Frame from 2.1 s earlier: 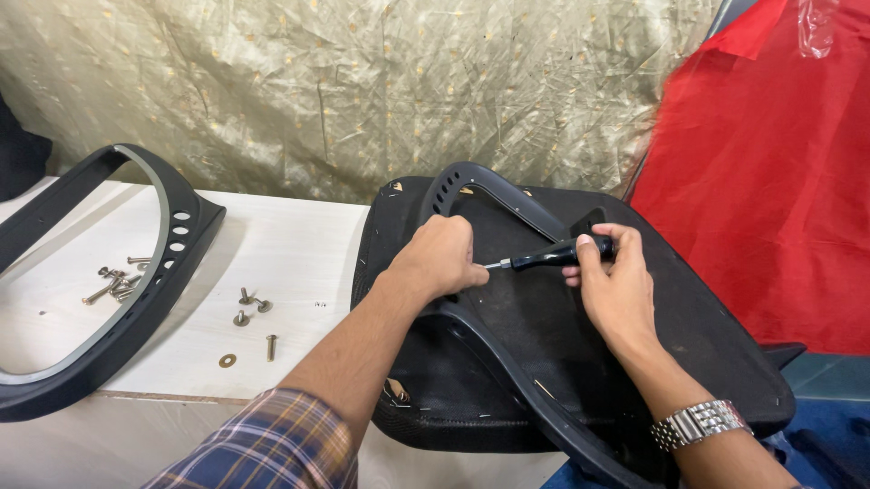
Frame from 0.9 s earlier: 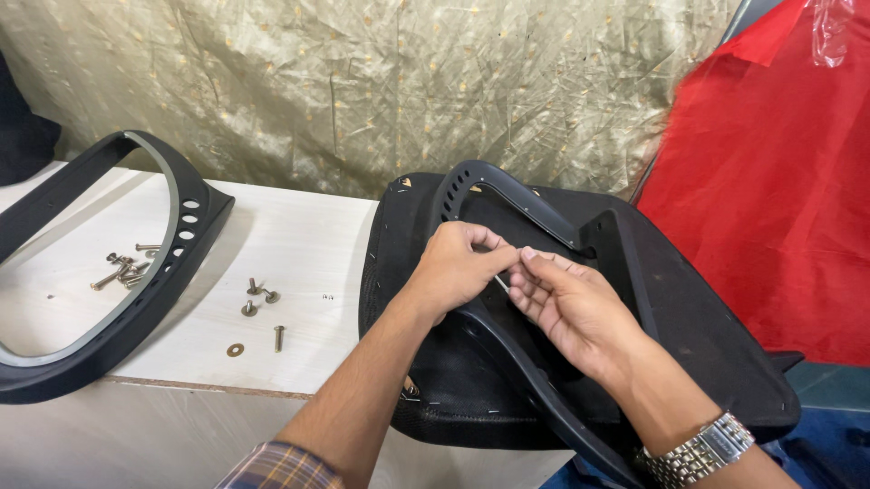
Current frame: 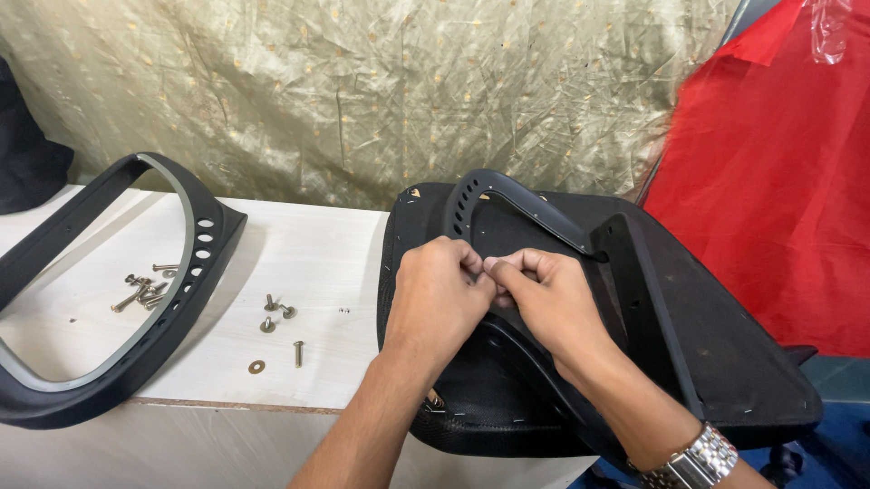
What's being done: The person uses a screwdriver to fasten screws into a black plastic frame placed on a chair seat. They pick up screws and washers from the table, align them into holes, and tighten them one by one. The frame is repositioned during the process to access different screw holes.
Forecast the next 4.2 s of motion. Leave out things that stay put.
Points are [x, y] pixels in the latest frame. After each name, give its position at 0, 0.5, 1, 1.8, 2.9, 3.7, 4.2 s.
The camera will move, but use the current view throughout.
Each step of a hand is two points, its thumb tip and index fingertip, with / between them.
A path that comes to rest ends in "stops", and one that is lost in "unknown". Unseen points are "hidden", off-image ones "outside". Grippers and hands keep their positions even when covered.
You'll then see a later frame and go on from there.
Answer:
black-handled screwdriver: [501, 276] [501, 276] [501, 276] [501, 276] [550, 314] [548, 220] [543, 186]
black plastic armrest frame: [514, 345] [475, 318] [473, 321] [474, 320] [508, 330] [511, 340] [509, 341]
left hand: [487, 275]/[474, 276] [354, 319]/[346, 326] [347, 317]/[344, 321] [346, 290]/[340, 302] [478, 270]/[441, 273] [497, 302]/[421, 276] [479, 290]/[466, 274]
right hand: [491, 263]/[484, 280] [463, 302]/[461, 300] [466, 304]/[456, 302] [456, 340]/[451, 308] [555, 332]/[556, 310] [546, 190]/[551, 198] [528, 186]/[523, 192]

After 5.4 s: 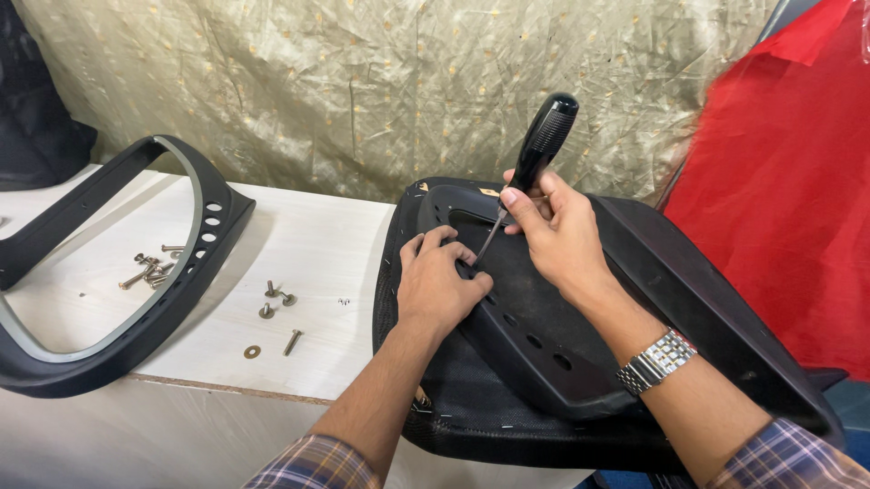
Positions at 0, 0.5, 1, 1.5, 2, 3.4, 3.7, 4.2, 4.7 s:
black-handled screwdriver: [527, 171] [542, 177] [533, 172] [541, 172] [536, 179] [513, 184] [524, 177] [546, 179] [549, 181]
left hand: [484, 287]/[471, 268] [475, 278]/[472, 268] [480, 285]/[471, 264] [477, 269]/[473, 263] [476, 272]/[469, 269] [479, 271]/[469, 266] [476, 271]/[470, 264] [487, 285]/[465, 256] [484, 289]/[467, 264]
right hand: [505, 193]/[505, 176] [513, 194]/[519, 181] [509, 198]/[511, 169] [507, 187]/[517, 181] [511, 200]/[515, 172] [489, 208]/[492, 202] [495, 202]/[502, 180] [511, 198]/[517, 181] [514, 192]/[517, 186]

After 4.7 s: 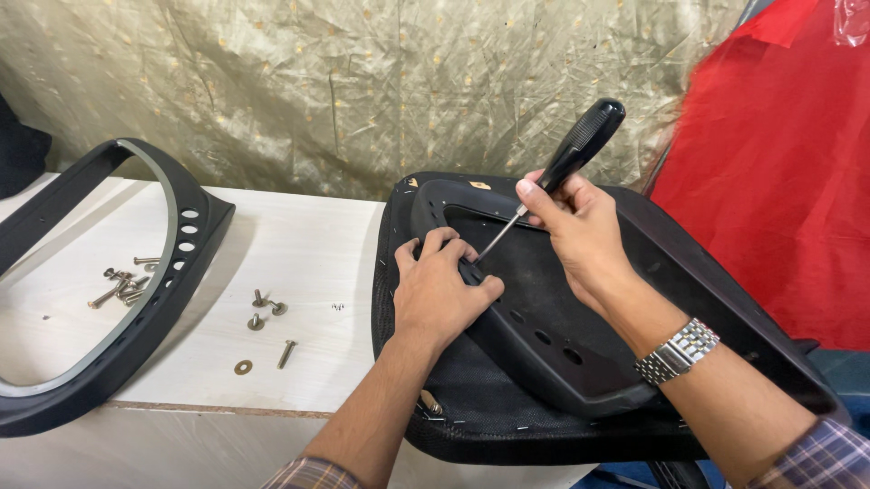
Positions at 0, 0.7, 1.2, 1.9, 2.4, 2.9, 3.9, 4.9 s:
left hand: [494, 290]/[472, 265] [492, 287]/[471, 263] [491, 287]/[472, 263] [491, 287]/[470, 265] [492, 284]/[469, 263] [487, 267]/[471, 266] [480, 273]/[472, 266] [478, 272]/[472, 267]
right hand: [522, 188]/[523, 181] [519, 190]/[526, 170] [518, 189]/[523, 173] [516, 192]/[519, 163] [523, 192]/[523, 159] [521, 192]/[520, 158] [527, 184]/[528, 157] [527, 186]/[533, 160]

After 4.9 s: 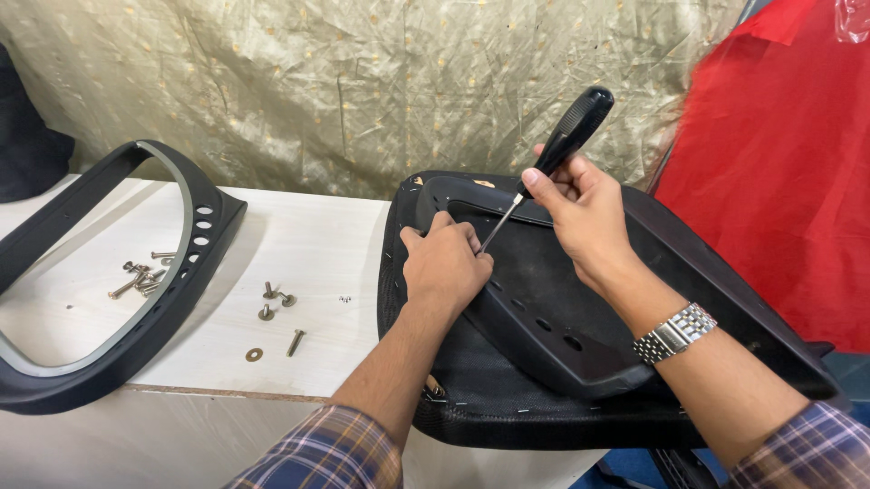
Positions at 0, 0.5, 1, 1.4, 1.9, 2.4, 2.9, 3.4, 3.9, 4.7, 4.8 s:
right hand: [528, 178]/[534, 153] [532, 164]/[532, 162] [530, 163]/[527, 159] [542, 164]/[538, 150] [543, 162]/[536, 159] [540, 165]/[539, 161] [535, 170]/[537, 153] [537, 167]/[538, 157] [527, 168]/[524, 166] stops

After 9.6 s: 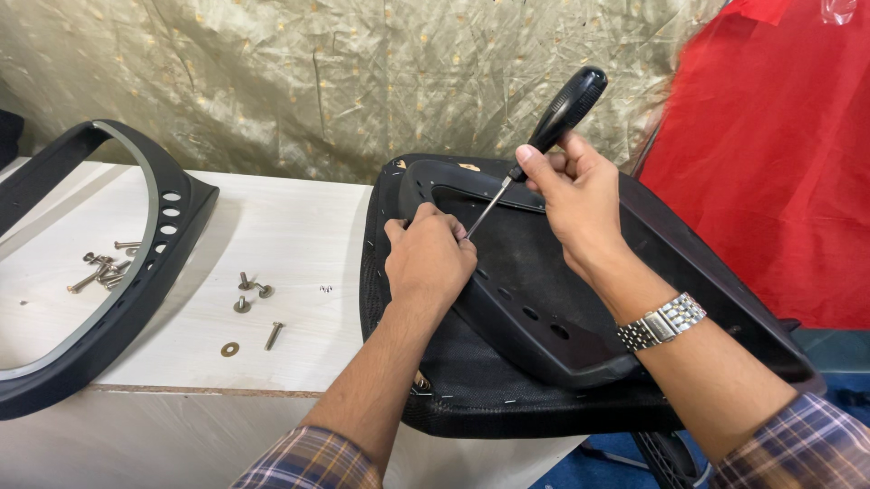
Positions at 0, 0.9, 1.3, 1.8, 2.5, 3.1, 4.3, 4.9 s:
black-handled screwdriver: [538, 144] [542, 151] [538, 146] [542, 148] [546, 152] [540, 146] [557, 153] [561, 155]
left hand: [465, 249]/[462, 241] [466, 249]/[461, 239] [464, 249]/[461, 239] [463, 246]/[460, 237] [476, 259]/[462, 240] [479, 254]/[419, 187] [463, 244]/[468, 251] [461, 242]/[464, 247]
right hand: [522, 152]/[524, 140] [528, 154]/[535, 139] [524, 155]/[522, 143] [529, 146]/[528, 140] [533, 150]/[535, 139] [532, 150]/[529, 142] [545, 144]/[542, 140] [550, 144]/[543, 148]

